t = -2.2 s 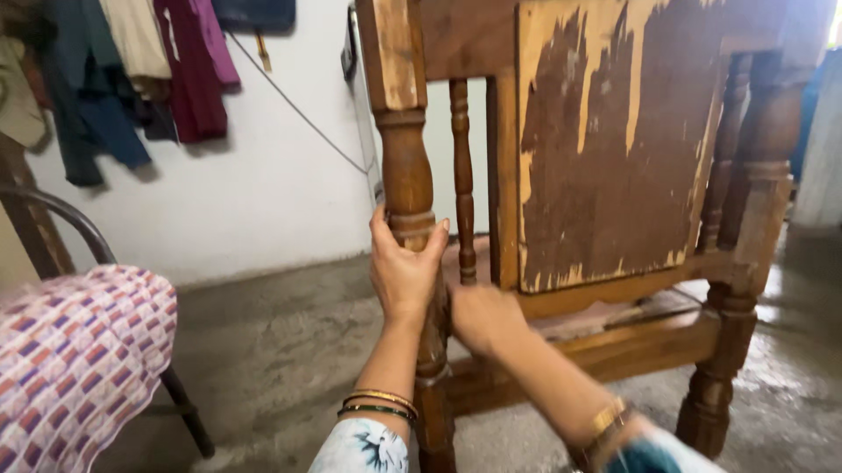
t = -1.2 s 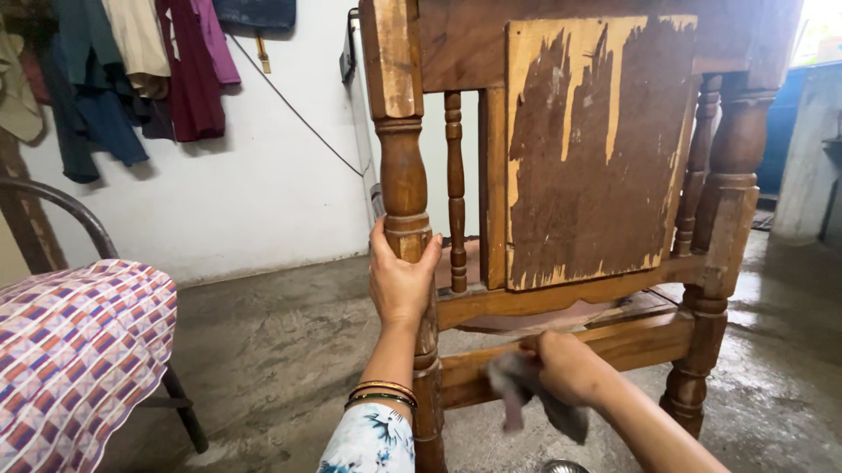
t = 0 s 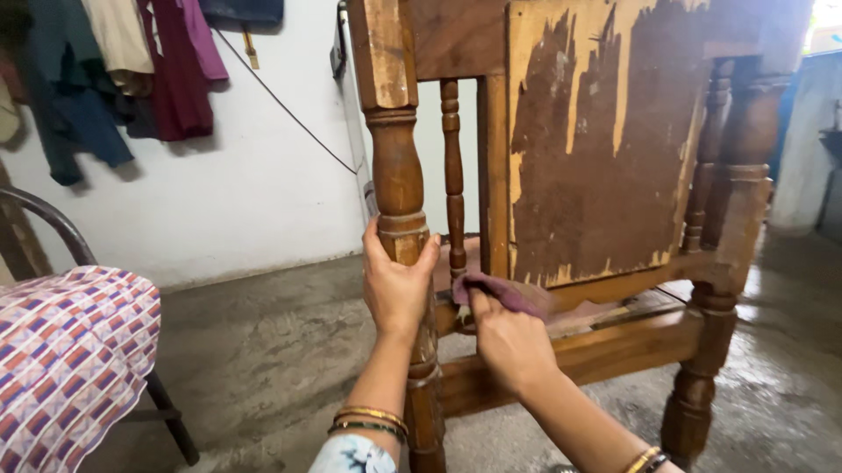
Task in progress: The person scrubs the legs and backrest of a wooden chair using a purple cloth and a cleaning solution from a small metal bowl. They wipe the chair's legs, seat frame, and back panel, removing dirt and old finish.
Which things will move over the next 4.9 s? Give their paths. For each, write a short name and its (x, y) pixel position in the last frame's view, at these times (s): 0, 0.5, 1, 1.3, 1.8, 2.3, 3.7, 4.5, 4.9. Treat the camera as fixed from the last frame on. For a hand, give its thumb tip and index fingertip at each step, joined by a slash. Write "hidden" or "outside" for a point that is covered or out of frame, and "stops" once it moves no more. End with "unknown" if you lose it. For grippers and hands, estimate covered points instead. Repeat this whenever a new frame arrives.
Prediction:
purple and grey cloth: (500, 294) (498, 294) (489, 286) (504, 276) (491, 278) (500, 270) (473, 295) (469, 272) (466, 274)
left hand: (438, 240)/(379, 217) (435, 209)/(398, 201) (431, 206)/(403, 204) (437, 208)/(405, 207) (434, 210)/(400, 209) (431, 215)/(401, 210) (434, 209)/(403, 208) (432, 201)/(404, 203) (432, 200)/(404, 201)
right hand: (489, 315)/(479, 291) (487, 309)/(477, 294) (484, 309)/(477, 290) (485, 302)/(480, 288) (482, 300)/(480, 292) (485, 301)/(484, 293) (482, 324)/(467, 299) (451, 305)/(447, 290) (446, 304)/(447, 290)

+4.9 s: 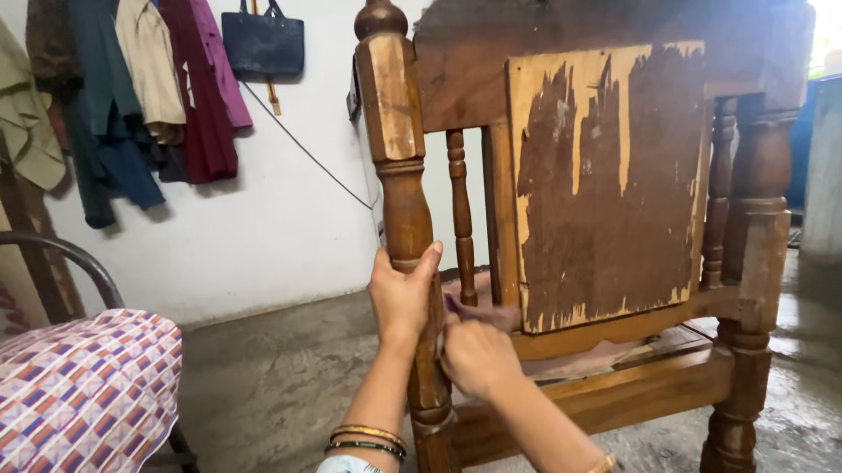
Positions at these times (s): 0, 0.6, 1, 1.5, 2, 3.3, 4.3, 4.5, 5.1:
purple and grey cloth: (476, 315) (466, 383) (434, 436) (444, 397) (452, 440) (623, 354) (551, 365) (628, 360) (748, 290)
left hand: (439, 245)/(412, 246) (438, 251)/(409, 252) (438, 254)/(413, 259) (444, 256)/(419, 260) (443, 253)/(417, 257) (434, 260)/(408, 261) (442, 270)/(396, 249) (544, 321)/(517, 269) (521, 258)/(509, 268)
right hand: (457, 347)/(458, 332) (473, 392)/(477, 370) (447, 427)/(437, 414) (463, 394)/(452, 382) (454, 425)/(439, 415) (628, 352)/(631, 339) (527, 381)/(523, 366) (603, 357)/(605, 346) (768, 275)/(767, 271)

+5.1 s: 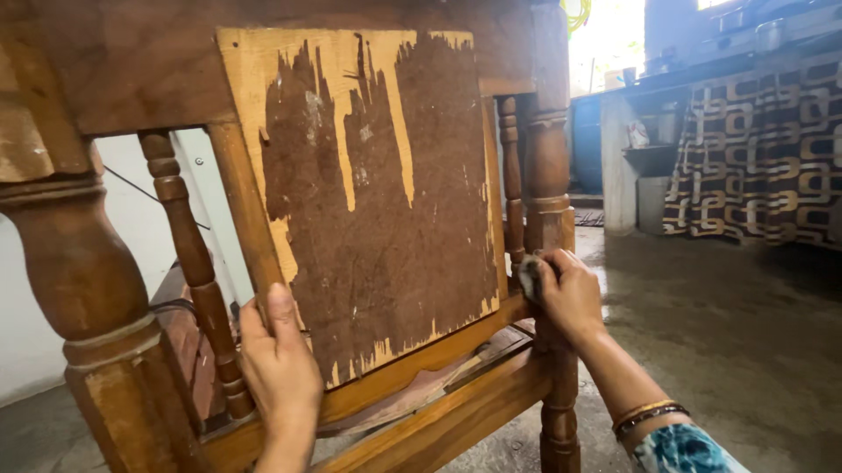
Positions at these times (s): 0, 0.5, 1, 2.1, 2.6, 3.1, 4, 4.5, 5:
purple and grey cloth: (530, 276) (518, 253) (506, 271) (473, 115) (500, 384) (568, 239) (356, 9) outside (504, 4)
left hand: (276, 288)/(279, 298) (270, 293)/(275, 309) (227, 297)/(241, 310) (452, 127)/(439, 77) (456, 136)/(442, 84) (562, 170)/(547, 183) (312, 165)/(273, 97) (286, 138)/(254, 74) outside
right hand: (542, 260)/(542, 256) (503, 246)/(510, 265) (506, 267)/(515, 274) (487, 143)/(489, 128) (523, 354)/(524, 339) (548, 168)/(536, 179) (321, 50)/(309, 43) (425, 39)/(390, 21) (511, 44)/(489, 20)

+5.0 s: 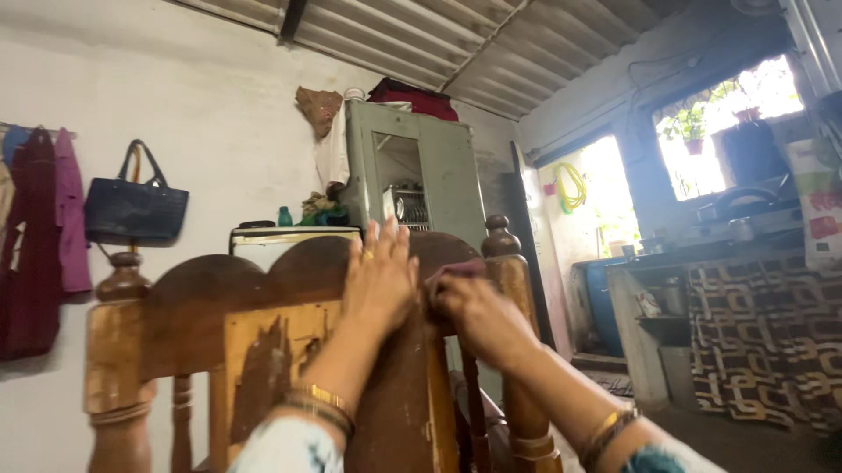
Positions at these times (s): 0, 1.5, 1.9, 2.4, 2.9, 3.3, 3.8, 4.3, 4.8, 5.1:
purple and grey cloth: (454, 279) (512, 224) (538, 409) (472, 348) (479, 413) (464, 394) (460, 348) (478, 375) (478, 394) (486, 460)
left hand: (418, 260)/(401, 224) (440, 240)/(414, 226) (469, 344)/(450, 299) (448, 403)/(439, 355) (448, 407)/(437, 359) (442, 408)/(426, 361) (437, 413)/(428, 362) (446, 413)/(430, 363) stops
right hand: (459, 308)/(444, 288) (501, 250)/(512, 218) (525, 433)/(539, 402) (475, 345)/(478, 353) (482, 424)/(486, 424) (467, 372)/(468, 369) (457, 350)/(449, 347) (476, 374)/(475, 363) (466, 383)/(478, 381) (474, 455)/(486, 451)

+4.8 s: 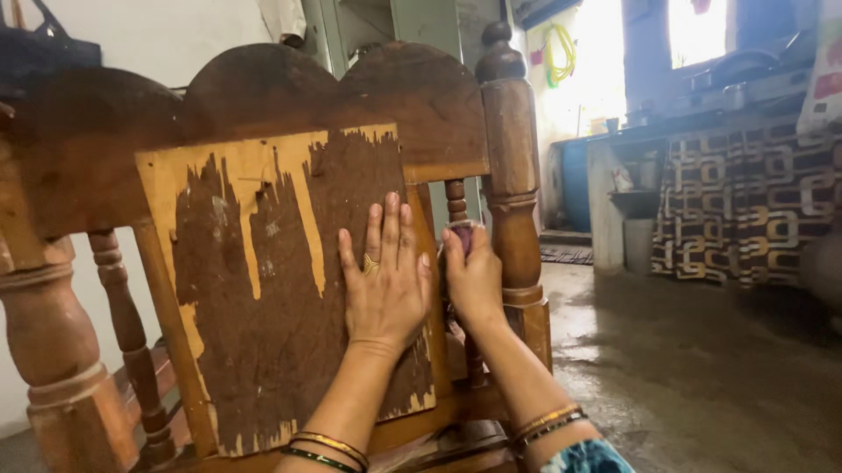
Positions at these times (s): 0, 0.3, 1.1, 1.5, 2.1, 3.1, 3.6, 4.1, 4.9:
purple and grey cloth: (460, 240) (469, 305) (480, 405) (469, 452) (437, 418) (502, 421) (514, 426) (510, 301) (518, 401)
left hand: (422, 259)/(401, 208) (425, 261)/(404, 207) (467, 403)/(443, 367) (417, 372)/(430, 387) (430, 384)/(427, 395) (497, 446)/(490, 399) (516, 454)/(497, 407) (469, 461)/(470, 432) outside/(451, 431)
right hand: (448, 230)/(460, 228) (457, 302)/(469, 297) (485, 379)/(470, 387) (521, 401)/(511, 391) (542, 404)/(544, 370) (511, 400)/(525, 371) (551, 439)/(548, 412) (516, 314)/(517, 289) (529, 442)/(512, 417)

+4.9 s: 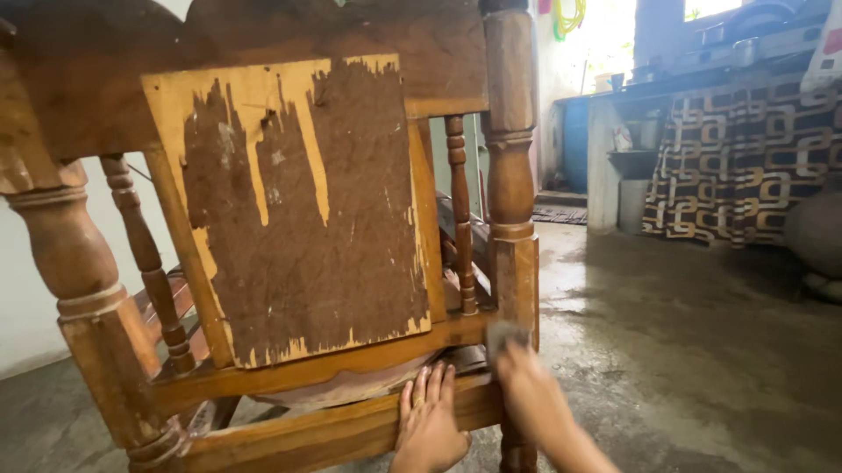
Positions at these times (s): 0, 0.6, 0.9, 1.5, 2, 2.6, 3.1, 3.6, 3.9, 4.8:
purple and grey cloth: (507, 339) (512, 433) (470, 368) (503, 397) (511, 462) outside outside outside outside outside
left hand: (464, 434)/(445, 365) (465, 440)/(444, 370) (454, 440)/(446, 370) (452, 439)/(443, 373) (450, 429)/(450, 373) outside/(493, 465) outside outside outside outside
right hand: (515, 374)/(501, 353) (513, 438)/(500, 423) (474, 399)/(471, 366) (521, 421)/(513, 405) (511, 461)/(503, 450) (518, 453)/(513, 451) outside outside outside outside

